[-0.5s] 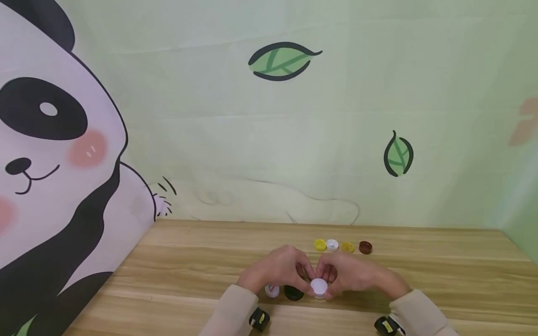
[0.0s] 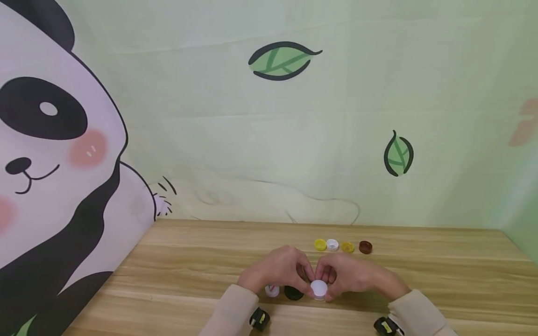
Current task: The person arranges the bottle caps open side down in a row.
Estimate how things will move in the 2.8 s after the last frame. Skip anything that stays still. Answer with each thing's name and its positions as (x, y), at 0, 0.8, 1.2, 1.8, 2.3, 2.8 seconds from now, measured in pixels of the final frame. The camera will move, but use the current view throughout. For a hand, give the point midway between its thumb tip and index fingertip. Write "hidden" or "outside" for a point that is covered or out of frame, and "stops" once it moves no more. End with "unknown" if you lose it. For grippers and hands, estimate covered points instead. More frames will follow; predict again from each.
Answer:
left hand: (307, 278) (307, 278) (307, 279) (310, 252) (309, 232) (311, 233)
right hand: (315, 281) (314, 281) (314, 281) (313, 254) (319, 232) (318, 231)

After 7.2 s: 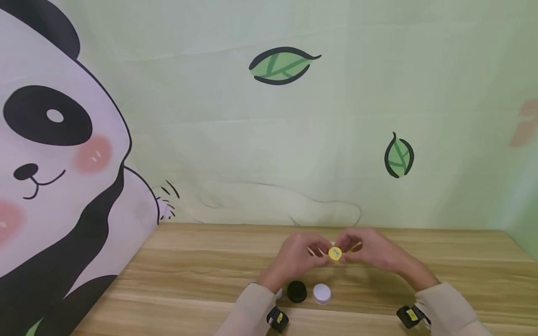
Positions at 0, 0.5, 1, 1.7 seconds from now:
bright yellow bottle cap: (335, 253) (339, 263) (340, 273) (342, 284)
left hand: (324, 249) (327, 256) (328, 267) (329, 276)
right hand: (327, 248) (332, 257) (334, 267) (337, 276)

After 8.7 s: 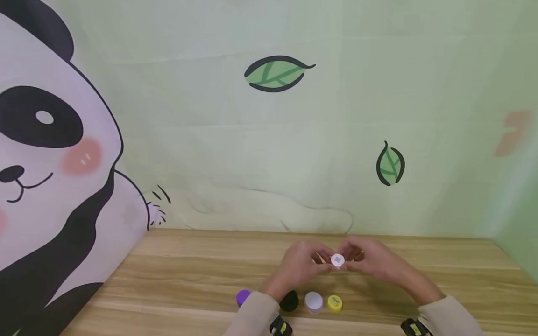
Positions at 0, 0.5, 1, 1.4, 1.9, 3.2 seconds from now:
small white bottle cap with a printed code: (337, 260) (344, 278) (347, 288) (350, 295) (350, 301) (352, 305)
left hand: (328, 257) (332, 272) (335, 282) (338, 287) (336, 291) (332, 263)
right hand: (329, 256) (334, 272) (339, 282) (343, 287) (342, 290) (339, 262)

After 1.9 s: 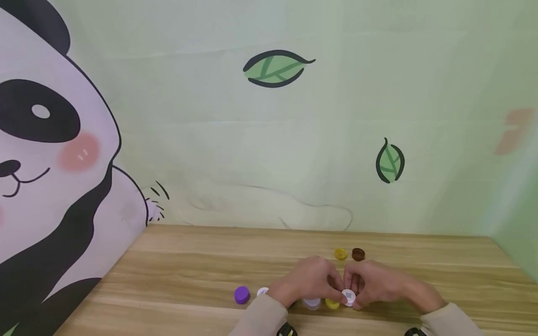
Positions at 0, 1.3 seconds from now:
left hand: (334, 288) (330, 260)
right hand: (340, 287) (338, 259)

